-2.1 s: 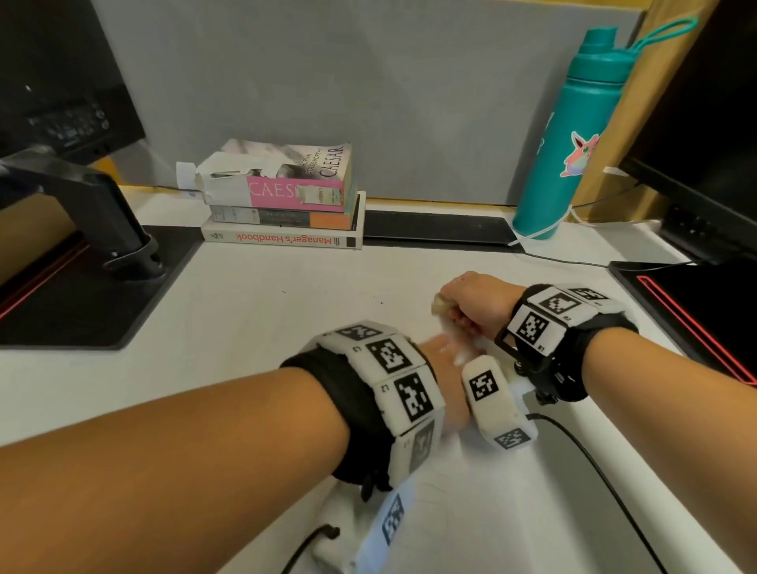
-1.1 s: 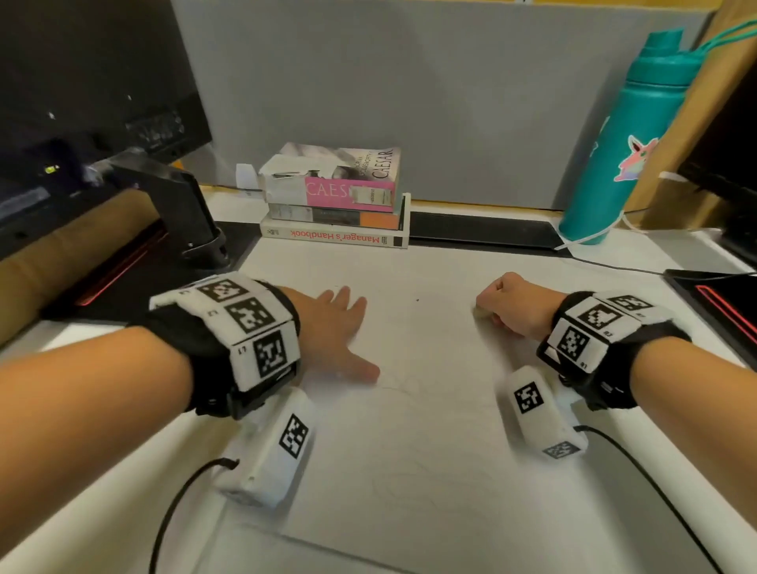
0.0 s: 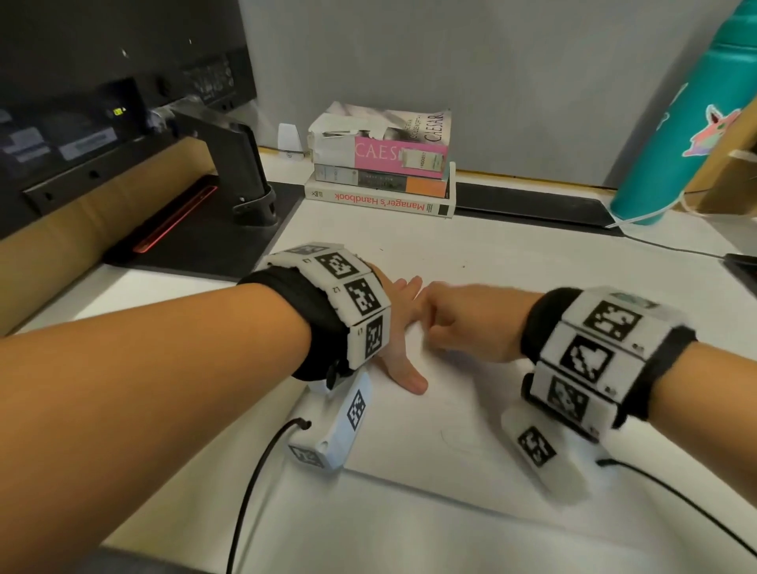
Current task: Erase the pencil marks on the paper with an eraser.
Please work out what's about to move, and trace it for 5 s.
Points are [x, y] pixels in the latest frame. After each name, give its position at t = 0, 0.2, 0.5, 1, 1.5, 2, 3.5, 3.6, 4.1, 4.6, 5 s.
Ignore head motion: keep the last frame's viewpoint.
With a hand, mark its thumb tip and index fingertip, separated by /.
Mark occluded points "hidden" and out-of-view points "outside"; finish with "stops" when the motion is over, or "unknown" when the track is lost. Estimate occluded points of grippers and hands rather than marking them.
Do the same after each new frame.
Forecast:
small off-white eraser: hidden hidden hidden hidden hidden hidden hidden [533, 306] [531, 310] [525, 338] [534, 336]
white paper sheet with pencil marks: [455, 373] [460, 371] [457, 374] [458, 373] [459, 373] [462, 371] [482, 369] [484, 367] [491, 367] [496, 370] [499, 370]
left hand: [417, 388]/[431, 286] [415, 388]/[432, 285] [416, 390]/[435, 287] [421, 392]/[443, 296] [422, 389]/[445, 289] [424, 391]/[446, 291] [421, 391]/[443, 285] [440, 379]/[459, 281] [539, 384]/[525, 335] [504, 395]/[486, 290] [505, 394]/[487, 288]
right hand: [424, 332]/[431, 325] [444, 321]/[454, 322] [435, 318]/[444, 312] [442, 334]/[450, 328] [453, 337]/[464, 335] [459, 333]/[467, 328] [523, 291]/[533, 298] [532, 292]/[542, 311] [530, 309]/[558, 319] [514, 332]/[530, 331] [522, 335]/[545, 336]

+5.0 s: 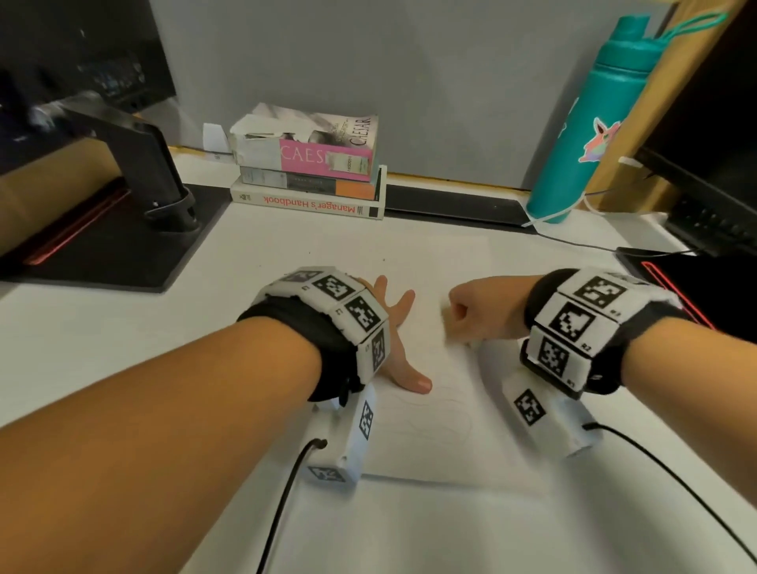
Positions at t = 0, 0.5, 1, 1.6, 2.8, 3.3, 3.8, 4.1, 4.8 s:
small off-white eraser: [450, 330] [444, 341] [460, 299] [452, 340] [450, 305] [463, 289] [462, 291] [449, 305] [415, 344]
white paper sheet with pencil marks: [420, 365] [420, 366] [419, 367] [422, 366] [421, 368] [413, 364] [400, 362] [384, 357] [383, 351]
left hand: [425, 387]/[411, 287] [424, 389]/[411, 289] [475, 413]/[500, 354] [453, 389]/[439, 289] [454, 393]/[436, 292] [457, 359]/[437, 308] [402, 277]/[375, 286] [350, 370]/[362, 297] [354, 399]/[354, 291]
right hand: [440, 330]/[459, 330] [427, 329]/[442, 334] [461, 284]/[469, 298] [447, 334]/[461, 339] [442, 289]/[450, 295] [456, 273]/[465, 300] [456, 272]/[463, 300] [403, 288]/[414, 300] [395, 332]/[412, 334]

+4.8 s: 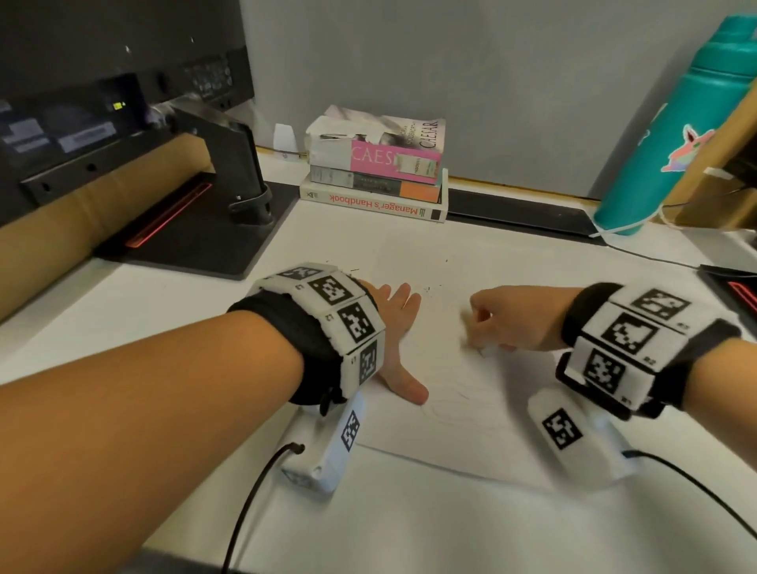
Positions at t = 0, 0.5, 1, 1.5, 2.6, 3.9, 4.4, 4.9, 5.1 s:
small off-white eraser: [483, 348] [456, 351] [458, 355] [431, 366] [509, 374] hidden hidden [413, 388] hidden
left hand: [418, 397]/[417, 291] [416, 401]/[415, 294] [416, 399]/[415, 293] [417, 399]/[415, 294] [419, 397]/[415, 291] [508, 395]/[497, 340] [418, 420]/[425, 306] [422, 421]/[435, 313] [423, 420]/[435, 318]
right hand: [462, 334]/[481, 338] [449, 334]/[463, 336] [442, 342]/[454, 345] [418, 352]/[434, 356] [488, 360]/[510, 365] [502, 309]/[536, 332] [420, 354]/[428, 350] [412, 380]/[413, 368] [416, 361]/[423, 356]

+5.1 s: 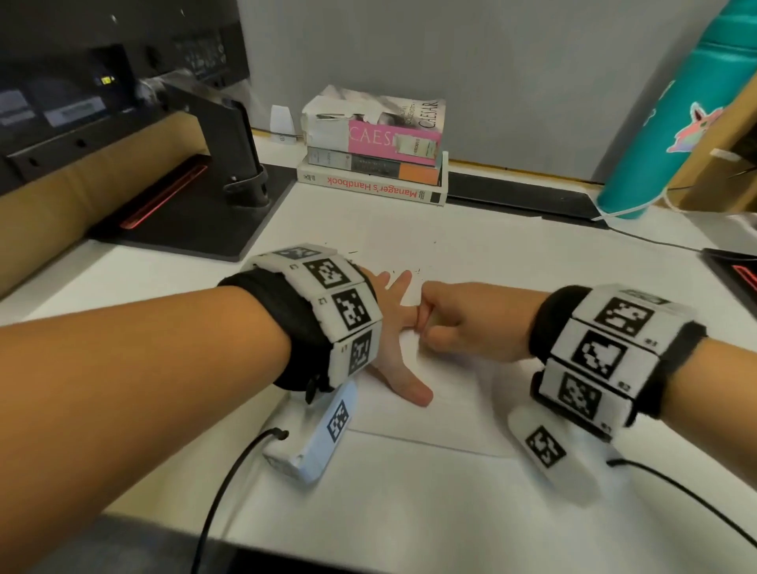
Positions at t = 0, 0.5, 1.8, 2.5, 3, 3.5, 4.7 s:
small off-white eraser: hidden hidden [464, 336] [461, 367] [459, 382] [473, 373] [499, 382]
left hand: [423, 400]/[436, 300] [422, 405]/[444, 297] [422, 409]/[447, 291] [418, 411]/[460, 300] [422, 410]/[461, 299] [423, 411]/[460, 301] [486, 415]/[493, 316]
right hand: [416, 341]/[423, 335] [435, 335]/[439, 329] [450, 335]/[456, 327] [455, 364]/[458, 353] [457, 373]/[457, 362] [469, 368]/[475, 357] [494, 375]/[492, 361]

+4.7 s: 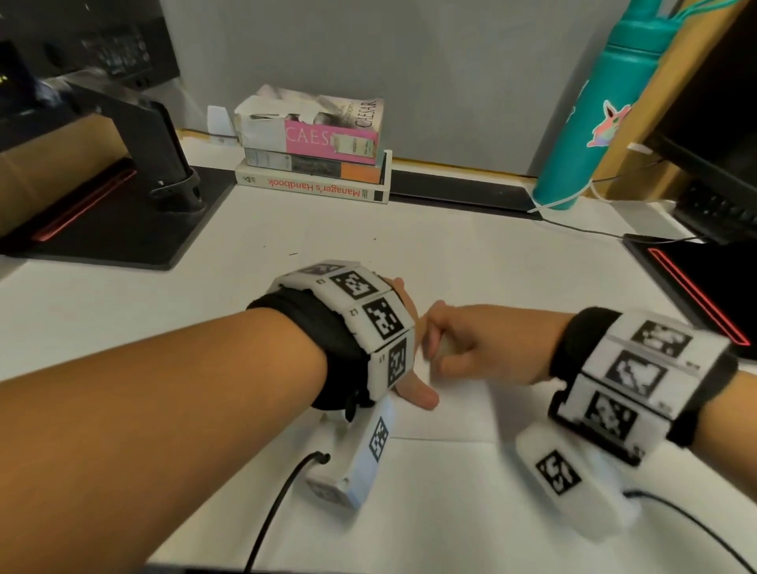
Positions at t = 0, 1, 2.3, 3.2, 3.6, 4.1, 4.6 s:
small off-white eraser: [435, 370] [449, 309] [451, 295] [455, 276] [453, 282] [444, 287] hidden
white paper sheet with pencil marks: [396, 325] [400, 323] [402, 321] [401, 322] [398, 318] [394, 318] [374, 311]
left hand: [426, 404]/[434, 308] [430, 404]/[440, 292] [433, 356]/[413, 293] [431, 387]/[426, 293] [441, 362]/[427, 298] [405, 387]/[403, 327] [329, 409]/[369, 310]
right hand: [430, 364]/[428, 351] [447, 306]/[456, 303] [445, 284]/[466, 310] [449, 262]/[455, 284] [452, 262]/[470, 274] [444, 269]/[455, 282] [331, 352]/[336, 348]

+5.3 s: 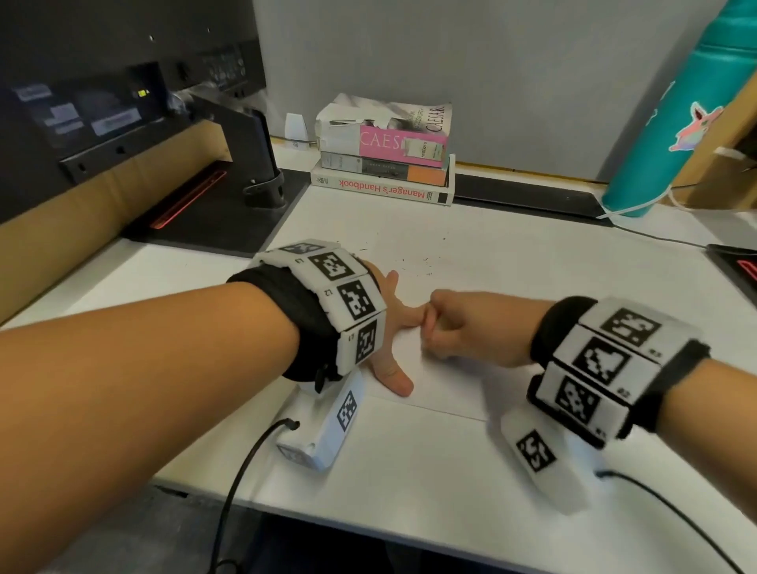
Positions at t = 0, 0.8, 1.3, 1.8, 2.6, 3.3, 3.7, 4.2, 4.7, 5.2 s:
small off-white eraser: hidden hidden hidden hidden [464, 362] [476, 373] [494, 374] [499, 357] [533, 310] [528, 315]
left hand: [400, 390]/[435, 300] [405, 389]/[440, 291] [406, 389]/[440, 290] [408, 387]/[442, 287] [414, 384]/[445, 285] [413, 387]/[443, 286] [412, 388]/[443, 287] [414, 384]/[442, 284] [407, 387]/[439, 289] [567, 434]/[546, 351]
right hand: [419, 345]/[426, 340] [431, 347]/[438, 343] [431, 362]/[435, 357] [439, 367]/[445, 361] [464, 348]/[481, 358] [484, 350]/[496, 361] [494, 361]/[515, 365] [491, 344]/[512, 345] [526, 291]/[540, 317] [519, 298]/[534, 326]

